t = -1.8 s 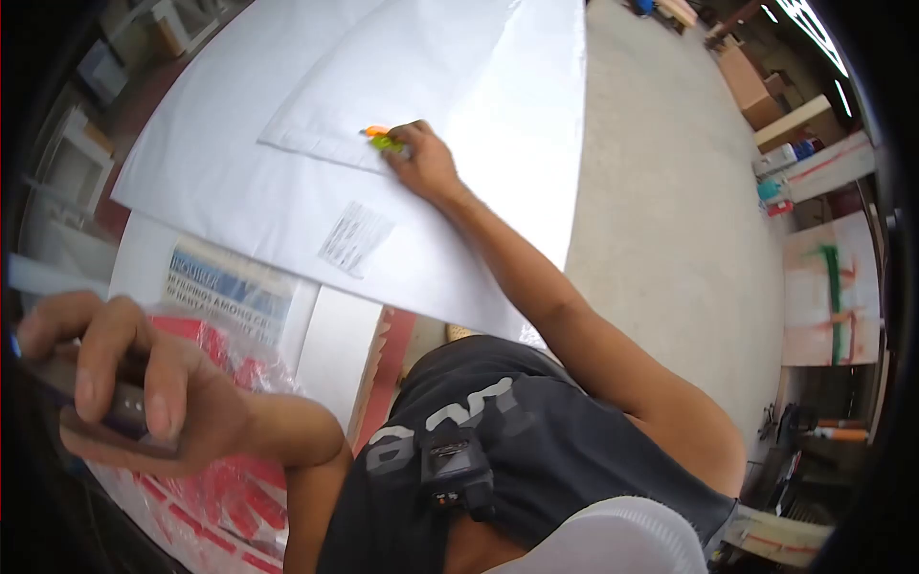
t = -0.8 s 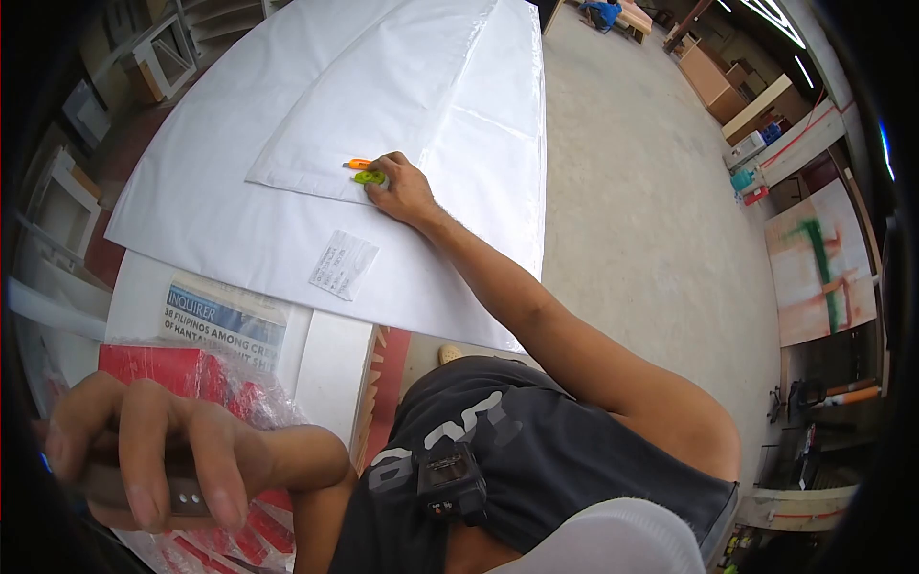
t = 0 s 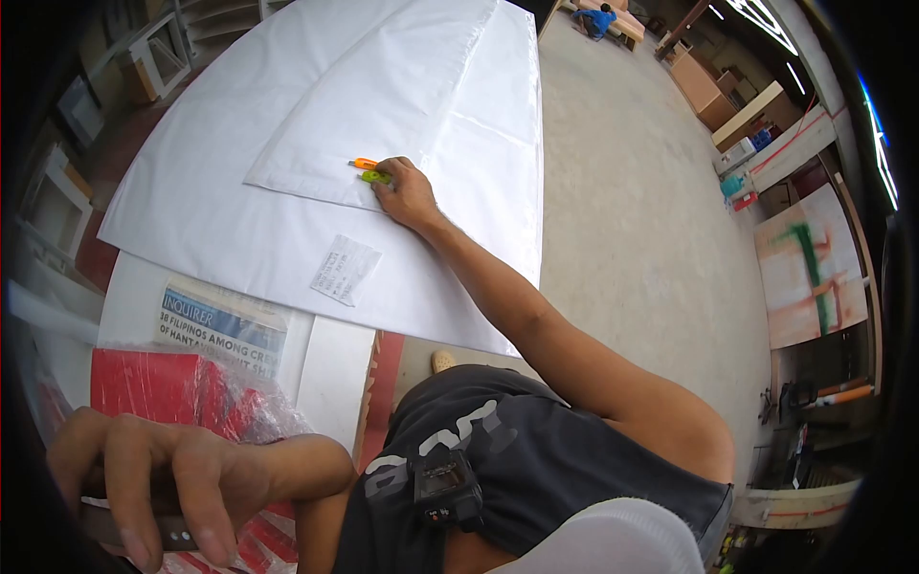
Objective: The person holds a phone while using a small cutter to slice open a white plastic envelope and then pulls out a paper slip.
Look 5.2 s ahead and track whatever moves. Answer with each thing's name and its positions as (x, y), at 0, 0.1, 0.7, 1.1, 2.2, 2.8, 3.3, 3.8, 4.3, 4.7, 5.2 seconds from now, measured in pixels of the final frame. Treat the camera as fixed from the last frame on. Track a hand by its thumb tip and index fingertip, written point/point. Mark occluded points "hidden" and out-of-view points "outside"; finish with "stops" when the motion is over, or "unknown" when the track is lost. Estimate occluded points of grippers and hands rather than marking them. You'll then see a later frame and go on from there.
dark smartphone: (144, 524) (144, 528) (148, 538) (144, 532) (132, 515) (130, 488) (142, 507) (138, 504) (137, 498) stops
orange and black pen: (373, 165) (369, 167) (372, 171) (371, 169) (353, 176) (346, 176) (354, 170) (358, 167) (365, 165) (372, 162) (377, 150)
small lime-green cutter: (375, 177) (371, 179) (370, 181) (372, 179) (358, 185) (347, 185) (356, 179) (358, 175) (365, 175) (371, 172) (375, 162)
left hand: (134, 536)/(145, 529) (135, 537)/(147, 531) (133, 547)/(140, 535) (131, 537)/(135, 525) (118, 530)/(97, 512) unknown

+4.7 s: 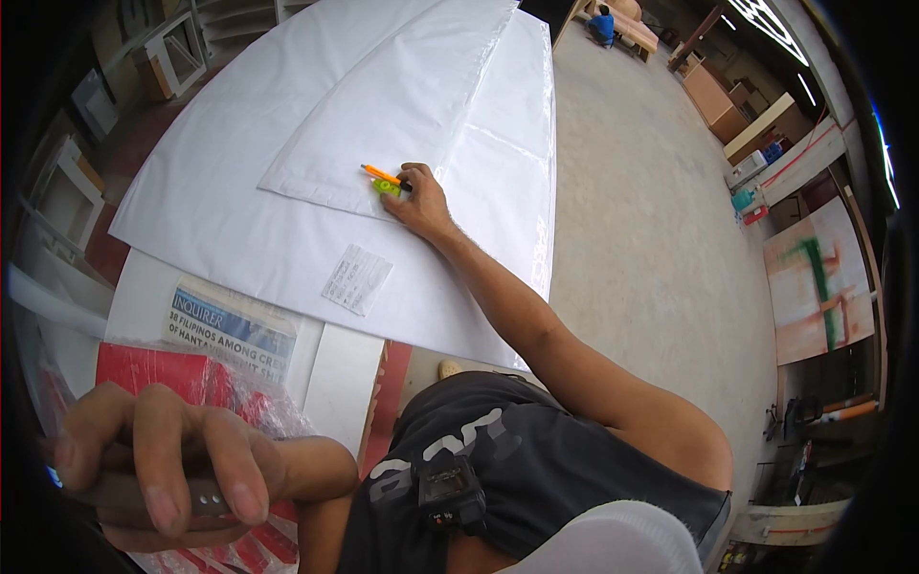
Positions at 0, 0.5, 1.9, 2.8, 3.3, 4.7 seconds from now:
dark smartphone: (146, 498) (147, 498) (135, 489) (113, 464) (116, 457) (162, 518)
left hand: (138, 542)/(68, 446) (144, 536)/(102, 475) (132, 534)/(68, 458) (144, 546)/(52, 415) (149, 543)/(51, 411) outside/(108, 508)
right hand: (385, 196)/(399, 180) (386, 190)/(403, 173) (384, 201)/(390, 179) (545, 258)/(538, 262) (553, 250)/(550, 254) (456, 219)/(471, 191)

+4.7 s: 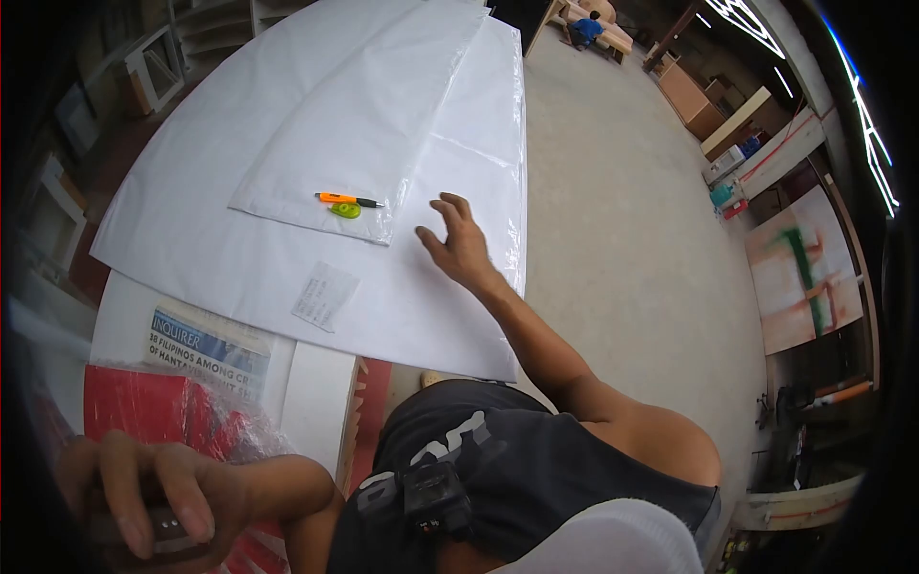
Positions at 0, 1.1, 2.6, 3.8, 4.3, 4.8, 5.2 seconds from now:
dark smartphone: (141, 528) (166, 554) (145, 532) (150, 537) (141, 517) (135, 511) (135, 505)
left hand: outside/(95, 517) outside/(144, 555) outside/(110, 530) unknown
right hand: (420, 232)/(436, 204) (344, 227)/(361, 195) unknown

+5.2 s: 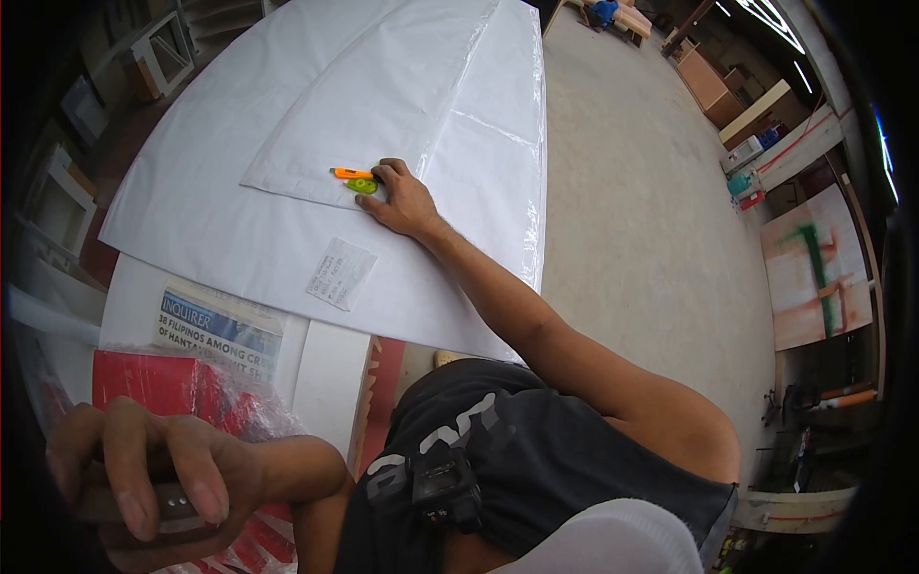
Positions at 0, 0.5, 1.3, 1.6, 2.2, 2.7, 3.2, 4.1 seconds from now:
dark smartphone: (138, 505) (138, 497) (135, 499) (134, 500) (118, 485) (116, 472) (120, 481) (135, 507)

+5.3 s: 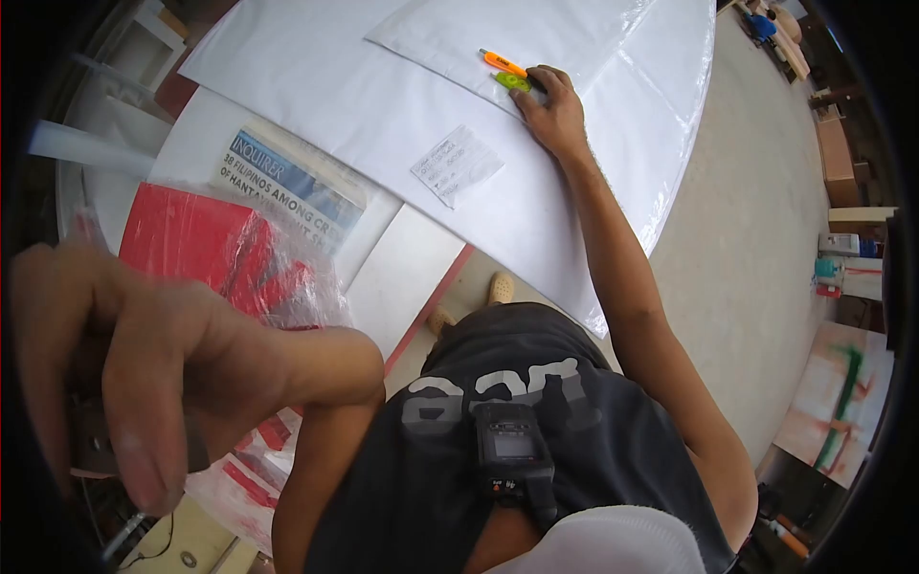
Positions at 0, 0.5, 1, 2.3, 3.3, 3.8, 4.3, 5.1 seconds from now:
dark smartphone: (126, 438) (182, 493) (171, 497) (182, 495) (135, 424) (118, 407) (106, 420) (137, 406)

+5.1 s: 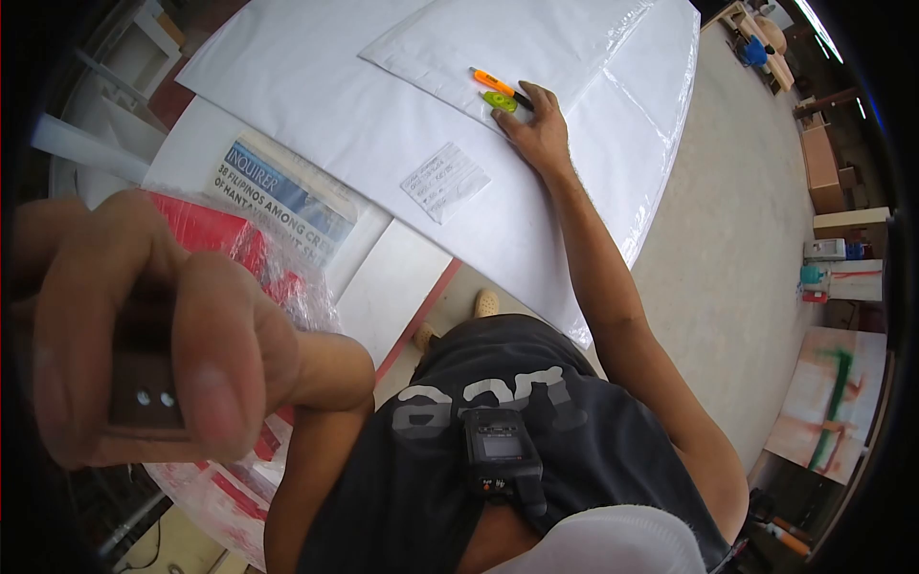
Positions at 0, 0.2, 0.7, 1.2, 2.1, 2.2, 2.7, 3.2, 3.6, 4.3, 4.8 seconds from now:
dark smartphone: (141, 390) (121, 409) (125, 420) (121, 401) (108, 403) (120, 397) (126, 396) (137, 378) (132, 401) (130, 384) (129, 381)
left hand: (82, 441)/(49, 368) (83, 436)/(47, 361) (86, 438)/(49, 379) (80, 436)/(39, 357) (85, 458)/(57, 399) (91, 469)/(54, 407) (89, 455)/(40, 374) (97, 470)/(36, 347) unknown
right hand: (500, 111)/(521, 90) (502, 110)/(520, 90) (502, 112)/(518, 94) (494, 112)/(518, 99) (488, 120)/(520, 89) (487, 115)/(520, 84) (485, 104)/(493, 88) (485, 104)/(494, 88) (486, 111)/(503, 84) (487, 107)/(500, 91) (489, 109)/(510, 83)

